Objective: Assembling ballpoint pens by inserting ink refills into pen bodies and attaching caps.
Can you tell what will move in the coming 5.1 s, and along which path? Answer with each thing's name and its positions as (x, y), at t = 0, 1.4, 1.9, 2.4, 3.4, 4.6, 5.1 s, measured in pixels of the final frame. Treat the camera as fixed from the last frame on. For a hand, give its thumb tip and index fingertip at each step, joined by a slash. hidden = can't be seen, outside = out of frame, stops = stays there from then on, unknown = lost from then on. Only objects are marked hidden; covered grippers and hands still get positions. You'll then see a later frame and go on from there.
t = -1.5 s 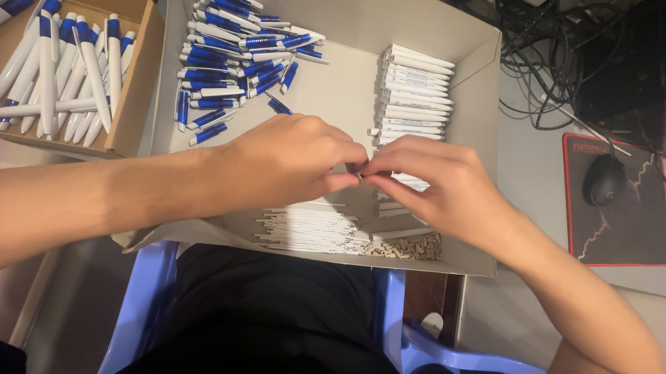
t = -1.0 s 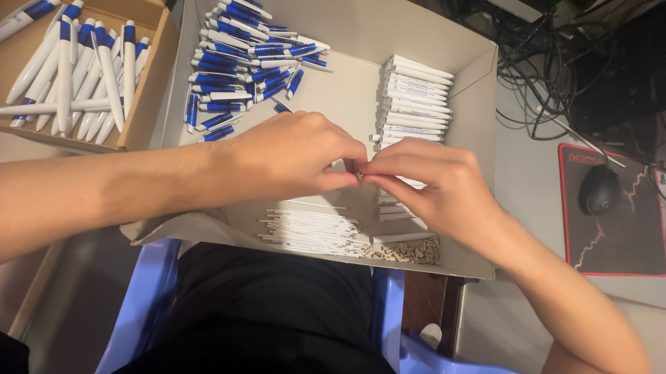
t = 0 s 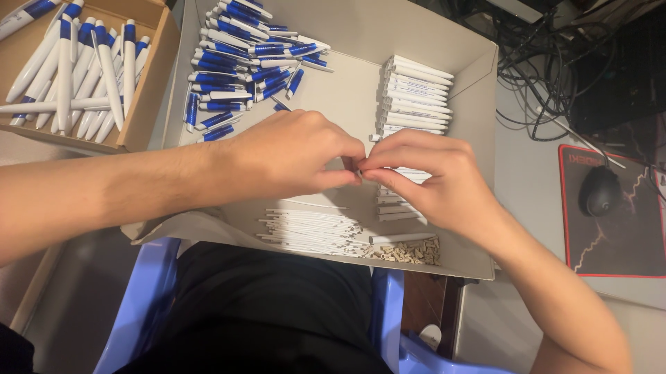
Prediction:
white pen barrel: (359, 173) (348, 177) (349, 177) (352, 183) hidden (347, 178) (366, 157)
blue pen cap with white clip: (281, 106) (281, 106) (294, 124) (394, 162) (401, 173) (368, 154) (321, 157)
left hand: (353, 177)/(347, 180) (309, 94)/(312, 86) (270, 105)/(284, 117) (383, 166)/(377, 162) (378, 184)/(372, 160) (355, 164)/(342, 162) (310, 174)/(320, 172)
right hand: (368, 174)/(362, 171) (368, 176)/(360, 159) (362, 178)/(359, 165) (362, 188)/(366, 180) (365, 187)/(363, 181) (350, 191)/(345, 184) (388, 166)/(382, 161)

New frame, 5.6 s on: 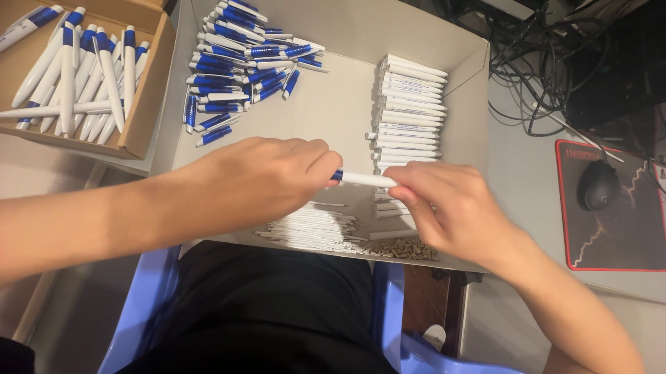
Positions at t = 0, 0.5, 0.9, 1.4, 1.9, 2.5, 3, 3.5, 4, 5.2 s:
white pen barrel: (371, 181) (371, 188) (377, 165) (380, 170) (381, 177) (381, 183) (378, 186) (378, 186) (377, 188) (374, 191)
blue pen cap with white clip: (336, 176) (319, 174) (322, 154) (315, 168) (316, 175) (318, 182) (318, 183) stops
left hand: (326, 175)/(301, 180) (327, 180)/(335, 177) (300, 167)/(344, 139) (295, 177)/(316, 164) (297, 183)/(280, 181) (297, 183)/(265, 186) (297, 186)/(266, 187) (298, 186)/(262, 188) (299, 186)/(260, 188) (302, 192)/(259, 189)
right hand: (395, 188)/(388, 184) (391, 179)/(356, 194) (405, 179)/(402, 168) (413, 174)/(402, 172) (408, 186)/(404, 171) (405, 193)/(401, 178) (410, 188)/(411, 205) (407, 194)/(409, 191) (407, 193)/(400, 187) (415, 186)/(410, 202)

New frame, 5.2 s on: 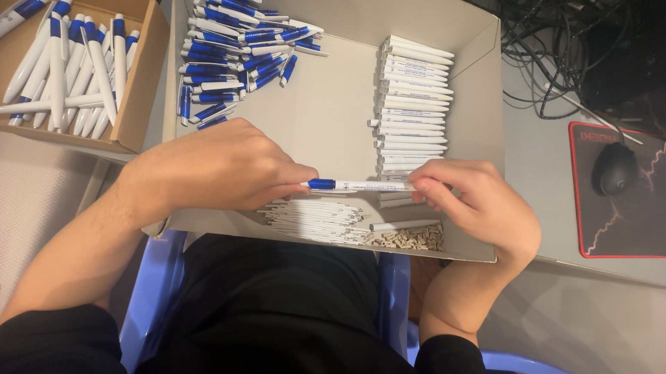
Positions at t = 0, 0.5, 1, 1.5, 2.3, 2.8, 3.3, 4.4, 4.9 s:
white pen barrel: (379, 186) (379, 184) (379, 183) (384, 185) (378, 190) (380, 151) (44, 24) (83, 73) (83, 73)
blue pen cap with white clip: (321, 184) (321, 184) (321, 183) (322, 185) (323, 186) (285, 133) outside (85, 15) (85, 15)
left hand: (304, 188)/(260, 187) (304, 186)/(262, 186) (303, 189)/(262, 187) (303, 191)/(269, 190) (305, 188)/(278, 191) (263, 133)/(290, 121) outside (229, 141)/(219, 154) (210, 162)/(215, 163)
right hand: (421, 179)/(416, 196) (417, 185)/(417, 201) (416, 187)/(414, 195) (413, 186)/(408, 186) (409, 187)/(410, 202) (409, 197)/(389, 190) (398, 204)/(384, 190) (408, 203)/(414, 215) (413, 206)/(402, 210)

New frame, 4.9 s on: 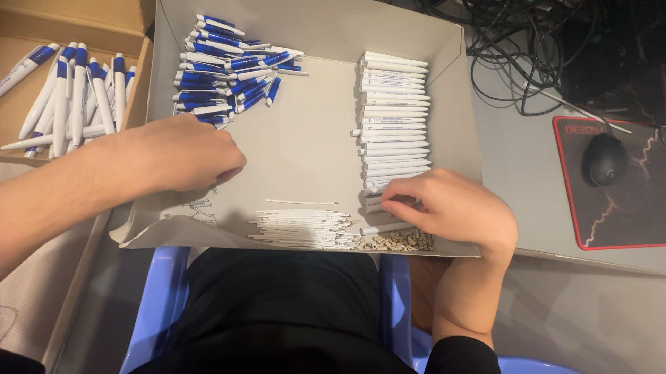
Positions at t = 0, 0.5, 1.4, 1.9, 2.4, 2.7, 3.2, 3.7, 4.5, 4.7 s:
thin white ink refill: (302, 202) (302, 202) (302, 202) (316, 201) (348, 185) (354, 185) (369, 183) (378, 166) (369, 158) (366, 155)
small metal spring: hidden hidden (384, 178) (383, 183) (381, 187) (381, 187) (387, 187) (388, 178) (389, 161) (390, 156)
left hand: (204, 177)/(208, 178) (212, 159)/(229, 169) (378, 180)/(385, 173) (310, 195)/(308, 192) (340, 190)/(337, 183) (346, 187)/(345, 182) (358, 174)/(356, 176) (361, 167)/(376, 167) (374, 157)/(366, 175) (368, 158)/(355, 175)
right hand: (395, 205)/(387, 210) (388, 202)/(390, 209) (385, 202)/(381, 198) (391, 193)/(373, 194) (395, 194)/(397, 211) (396, 194)/(399, 210) (396, 195)/(401, 211) (409, 166)/(400, 188) (387, 209)/(378, 204) (394, 213)/(383, 208)

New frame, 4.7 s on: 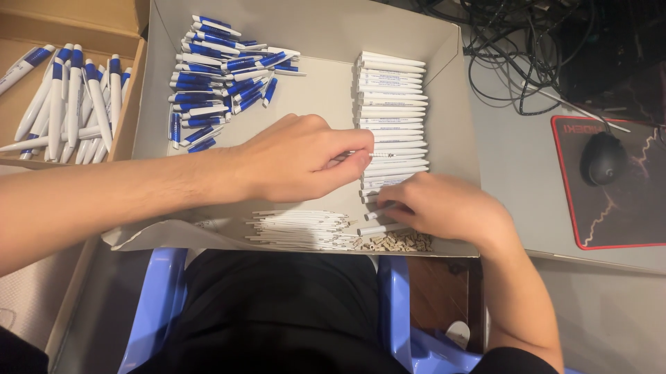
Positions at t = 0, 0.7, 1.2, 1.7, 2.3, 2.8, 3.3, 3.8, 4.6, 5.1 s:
white pen barrel: (387, 229) (376, 221) (380, 196) (389, 166) (371, 166) (326, 153) (330, 169) hidden hidden hidden
thin white ink refill: (359, 154) (326, 198) (320, 181) (312, 162) (319, 153) hidden hidden hidden hidden hidden
small metal spring: (383, 155) (338, 204) (337, 187) (335, 166) hidden hidden hidden hidden hidden hidden
left hand: (361, 156)/(349, 174) (321, 204)/(289, 199) (314, 188)/(295, 185) (307, 169)/(291, 181) (308, 159)/(292, 158) (312, 159)/(346, 143) (284, 155)/(312, 176) (277, 146)/(327, 164) (268, 150)/(341, 148) (276, 150)/(350, 149)
right hand: (390, 213)/(378, 207) (396, 229)/(403, 224) (402, 209)/(402, 204) (409, 173)/(414, 172) (389, 176)/(391, 170) (356, 173)/(355, 162) (361, 207)/(356, 189) (415, 241)/(423, 231) (414, 237)/(424, 235) (416, 228)/(424, 226)

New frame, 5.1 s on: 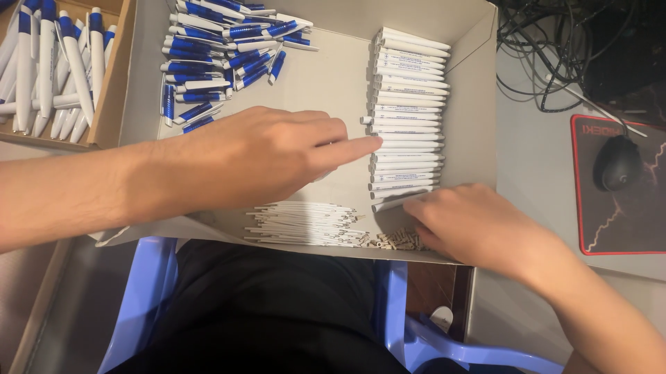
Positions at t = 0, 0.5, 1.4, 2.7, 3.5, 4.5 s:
white pen barrel: hidden (342, 171) (346, 181) (353, 189) (363, 177) (369, 183)
left hand: (285, 139)/(369, 143) (316, 159)/(369, 155) (292, 139)/(323, 170) (313, 147)/(334, 177) (351, 193)/(377, 154) (355, 186)/(395, 156)
right hand: (424, 227)/(433, 226) (397, 175)/(378, 169) (438, 249)/(441, 229) (406, 250)/(406, 232) (391, 173)/(374, 151) (397, 185)/(394, 176)

